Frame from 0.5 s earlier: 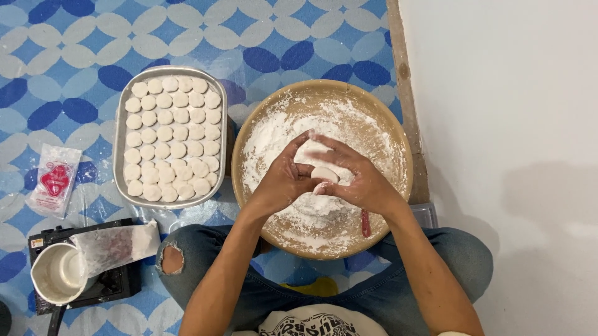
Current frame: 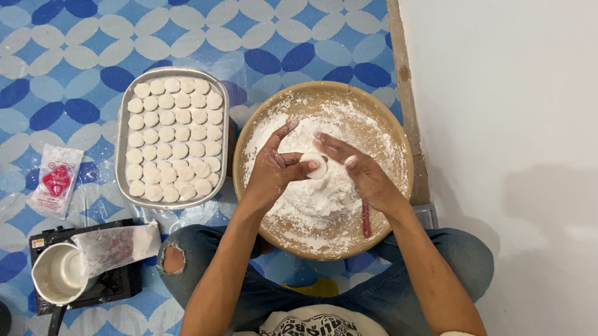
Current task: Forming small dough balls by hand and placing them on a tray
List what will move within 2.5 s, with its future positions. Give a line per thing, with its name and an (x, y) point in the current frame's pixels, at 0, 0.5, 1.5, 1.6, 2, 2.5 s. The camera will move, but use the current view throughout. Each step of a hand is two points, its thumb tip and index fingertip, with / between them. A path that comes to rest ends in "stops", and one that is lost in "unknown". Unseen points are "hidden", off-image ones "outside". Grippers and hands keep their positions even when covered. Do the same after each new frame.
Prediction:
small white dough ball: (314, 166) (314, 166) (317, 153) (318, 152) (317, 153) (321, 160)
left hand: (312, 166)/(294, 126) (321, 181)/(304, 125) (318, 159)/(300, 129) (320, 160)/(302, 128) (318, 160)/(300, 129) (317, 161)/(304, 135)
right hand: (348, 159)/(317, 142) (325, 173)/(314, 152) (321, 160)/(323, 136) (327, 156)/(330, 140) (325, 154)/(328, 145) (331, 153)/(333, 145)

